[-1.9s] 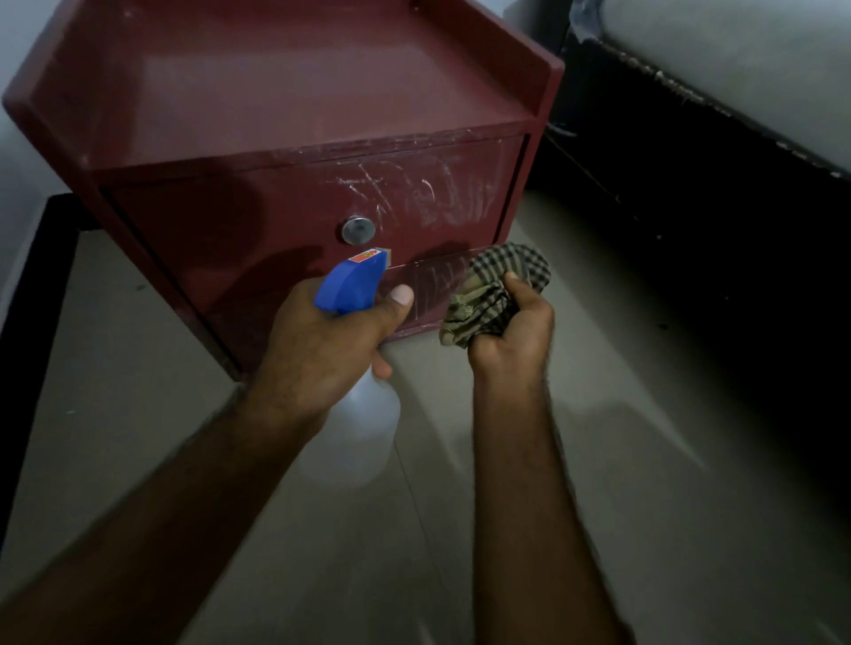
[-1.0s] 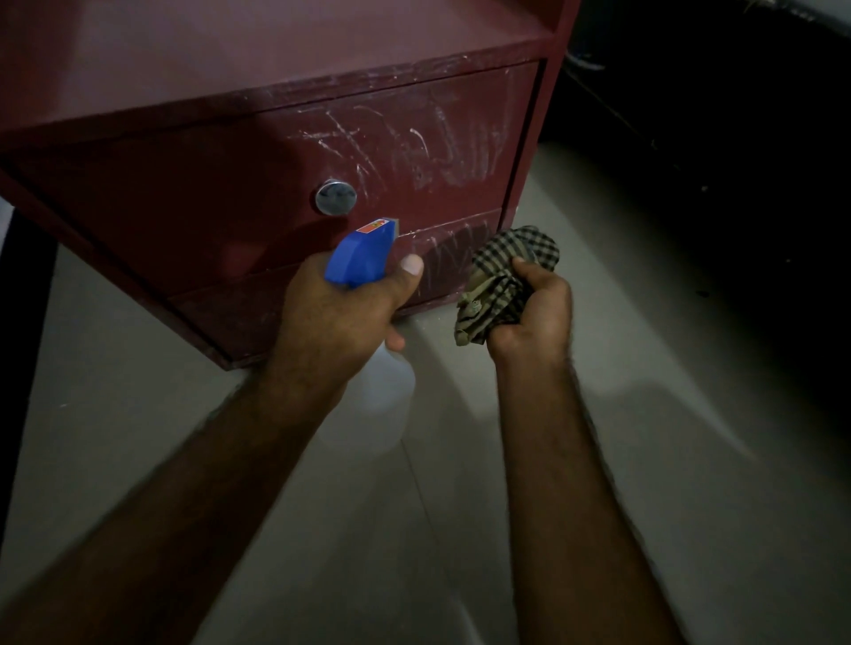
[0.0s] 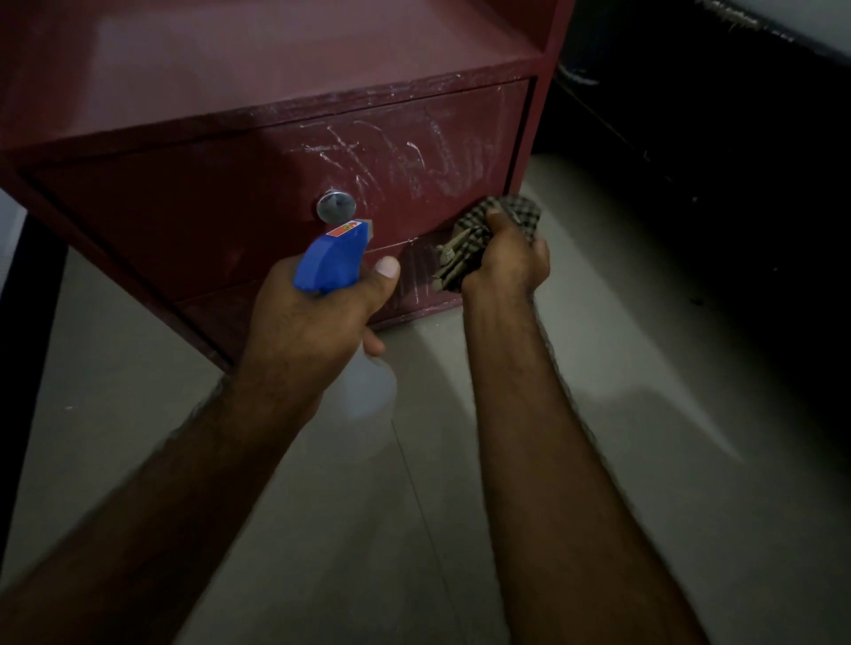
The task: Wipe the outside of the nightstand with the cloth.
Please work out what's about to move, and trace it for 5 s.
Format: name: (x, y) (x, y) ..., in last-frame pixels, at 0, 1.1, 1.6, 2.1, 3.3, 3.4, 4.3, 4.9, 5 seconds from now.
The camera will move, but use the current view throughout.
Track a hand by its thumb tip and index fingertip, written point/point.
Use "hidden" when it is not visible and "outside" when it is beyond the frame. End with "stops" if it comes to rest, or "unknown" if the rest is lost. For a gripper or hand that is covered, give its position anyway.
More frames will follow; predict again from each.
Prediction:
spray bottle with blue nozzle: (346, 335) (335, 336) (333, 340) (330, 338) (318, 335) (317, 337) (313, 334) (324, 333) (324, 335)
checkered cloth: (481, 239) (468, 199) (469, 208) (468, 193) (485, 139) (476, 136) (454, 128) (500, 241) (490, 243)
left hand: (393, 258)/(364, 285) (384, 254)/(359, 269) (381, 251)/(352, 296) (382, 250)/(369, 268) (370, 245)/(352, 251) (367, 246)/(352, 253) (363, 251)/(345, 261) (368, 250)/(351, 273) (366, 251)/(341, 287)
right hand: (477, 217)/(500, 214) (480, 172)/(527, 181) (476, 188)/(543, 188) (489, 169)/(555, 175) (499, 109)/(579, 116) (492, 106)/(574, 109) (450, 114)/(522, 78) (511, 235)/(542, 220) (504, 240)/(538, 225)

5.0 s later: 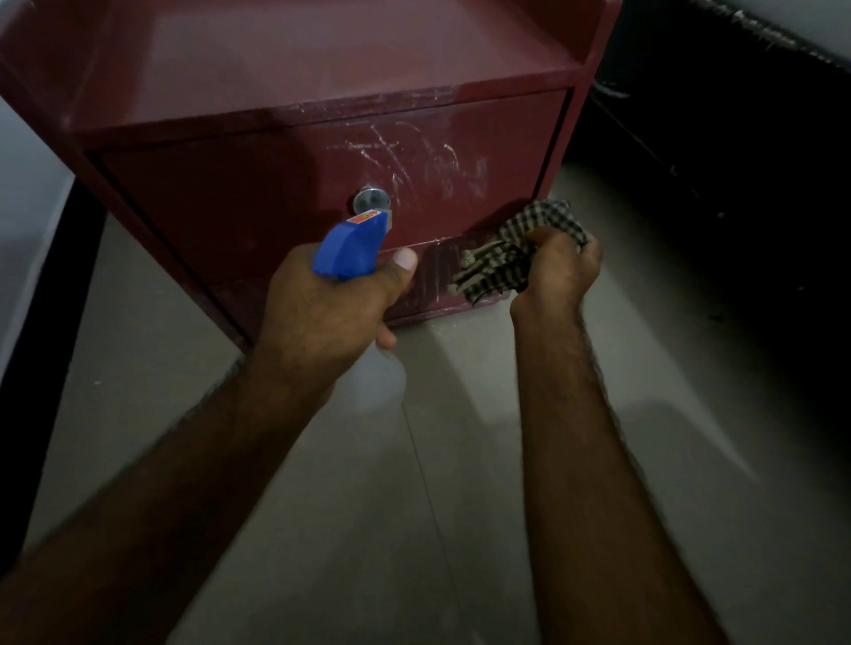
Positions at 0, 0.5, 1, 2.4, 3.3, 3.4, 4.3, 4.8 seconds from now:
spray bottle with blue nozzle: (359, 324) (347, 338) (334, 338) (307, 344) (301, 342) (297, 340) (300, 337) (287, 332)
checkered cloth: (516, 247) (471, 217) (466, 231) (439, 218) (413, 226) (405, 192) (369, 171) (447, 172)
left hand: (405, 246)/(377, 279) (397, 247)/(382, 259) (382, 247)/(369, 266) (360, 250)/(338, 263) (347, 245)/(333, 256) (345, 245)/(327, 255) (343, 249)/(322, 281) (326, 235)/(306, 271)
right hand: (531, 245)/(564, 232) (483, 209)/(526, 199) (473, 211)/(522, 206) (442, 201)/(502, 192) (410, 212)/(460, 176) (406, 195)/(457, 150) (382, 191)/(395, 96) (448, 169)/(511, 120)

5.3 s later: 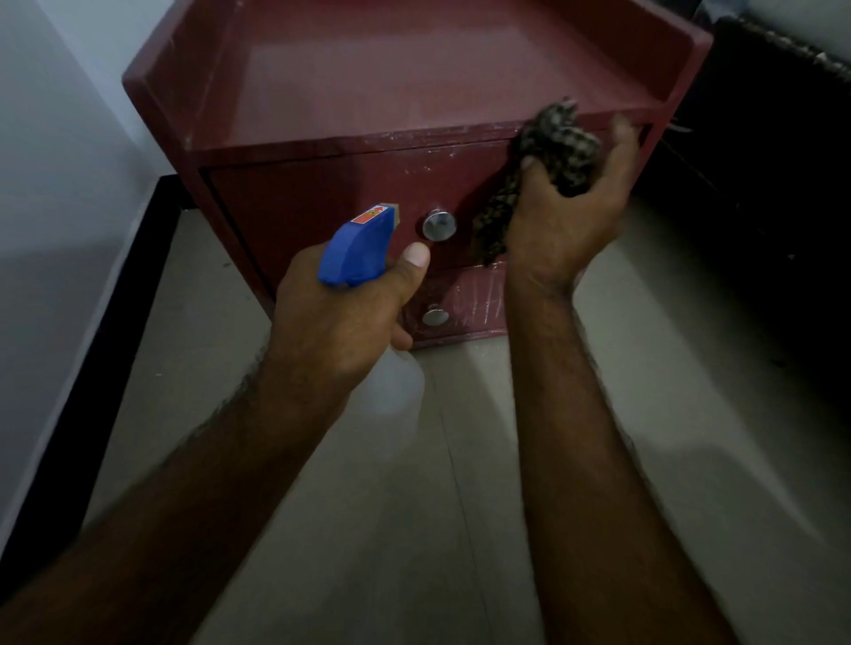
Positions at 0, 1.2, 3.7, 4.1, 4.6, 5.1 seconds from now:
spray bottle with blue nozzle: (372, 332) (336, 340) (356, 373) (382, 363) (361, 360) (352, 361)
checkered cloth: (539, 166) (454, 159) (503, 276) (495, 258) (468, 255) (449, 233)
left hand: (421, 241)/(400, 266) (378, 248)/(358, 285) (407, 294)/(382, 310) (428, 290)/(406, 305) (402, 284)/(379, 305) (396, 285)/(372, 309)
right hand: (522, 164)/(603, 124) (447, 169)/(505, 104) (498, 257)/(504, 249) (488, 240)/(527, 225) (467, 263)/(499, 229) (451, 245)/(492, 201)

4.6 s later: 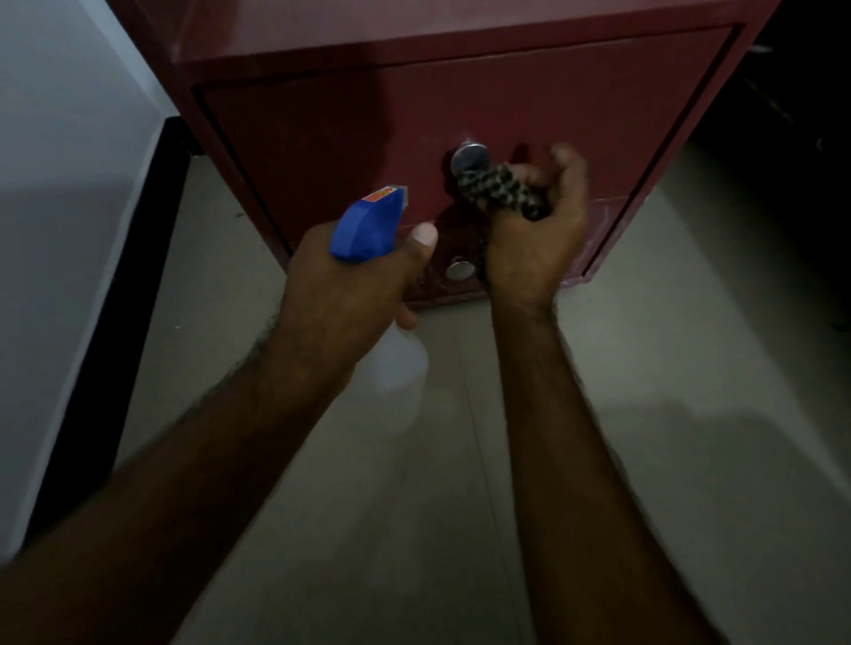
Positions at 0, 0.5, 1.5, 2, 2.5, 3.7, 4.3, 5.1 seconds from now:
spray bottle with blue nozzle: (378, 313) (368, 314) (300, 318) (282, 377) (258, 408) (222, 431) (162, 406) (178, 402)
checkered cloth: (499, 197) (478, 170) (458, 221) (448, 314) (443, 346) (386, 355) (287, 280) (295, 286)
left hand: (425, 225)/(398, 251) (418, 226)/(390, 256) (339, 215)/(329, 246) (328, 307)/(316, 310) (292, 341)/(282, 352) (255, 350)/(245, 365) (195, 320)/(178, 322) (195, 321)/(188, 310)
right hand: (497, 207)/(536, 165) (480, 184)/(530, 129) (468, 199)/(525, 194) (465, 297)/(457, 296) (458, 328)/(440, 321) (390, 338)/(405, 317) (258, 255)/(338, 246) (283, 266)/(327, 268)

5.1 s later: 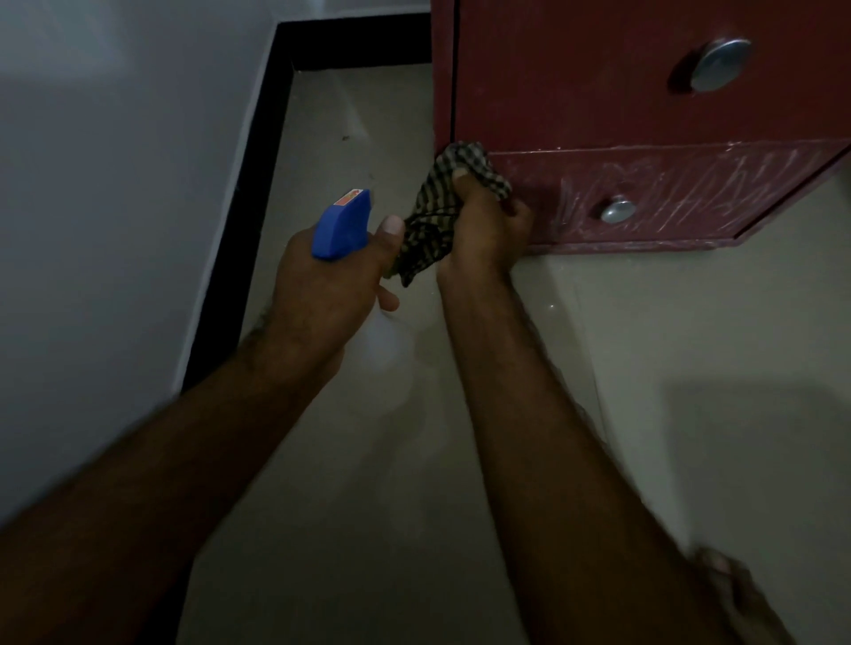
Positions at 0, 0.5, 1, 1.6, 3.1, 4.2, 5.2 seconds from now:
spray bottle with blue nozzle: (359, 303) (366, 313) (367, 318) (368, 314) (361, 309) (349, 294) (393, 346)
checkered cloth: (445, 206) (450, 284) (444, 290) (440, 278) (449, 240) (440, 207) (488, 300)
left hand: (395, 217)/(372, 209) (405, 220)/(382, 231) (408, 230)/(385, 232) (406, 229)/(389, 219) (397, 215)/(375, 208) (391, 211)/(369, 208) (439, 275)/(415, 293)
right hand: (444, 180)/(478, 191) (451, 282)/(456, 280) (446, 280)/(482, 273) (450, 266)/(468, 254) (457, 227)/(490, 211) (450, 177)/(472, 168) (490, 280)/(520, 268)

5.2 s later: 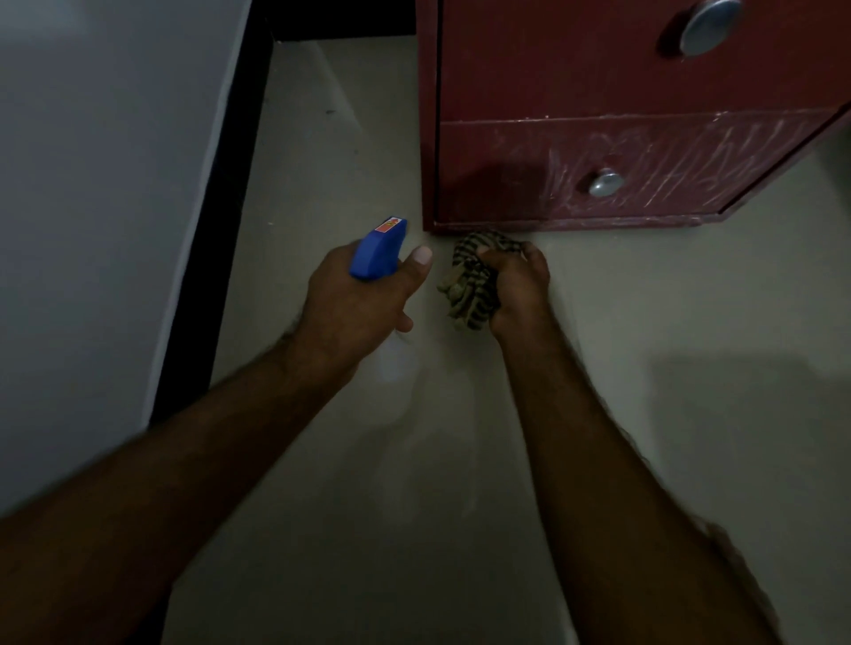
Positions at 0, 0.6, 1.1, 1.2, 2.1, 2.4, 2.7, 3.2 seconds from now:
spray bottle with blue nozzle: (379, 319) (382, 326) (378, 316) (378, 316) (385, 313) (411, 322) (438, 304) (488, 298)
checkered cloth: (476, 277) (456, 266) (458, 254) (473, 251) (525, 251) (539, 253) (524, 255) (567, 248)
left hand: (425, 244)/(401, 266) (430, 249)/(404, 267) (425, 236)/(401, 247) (424, 234)/(400, 241) (436, 231)/(414, 247) (461, 245)/(438, 265) (494, 224)/(468, 236) (549, 220)/(509, 220)
right hand: (478, 255)/(507, 244) (460, 252)/(494, 244) (490, 250)/(479, 253) (500, 253)/(503, 251) (520, 233)/(547, 250) (552, 249)/(569, 255) (550, 249)/(573, 252) (575, 246)/(591, 255)

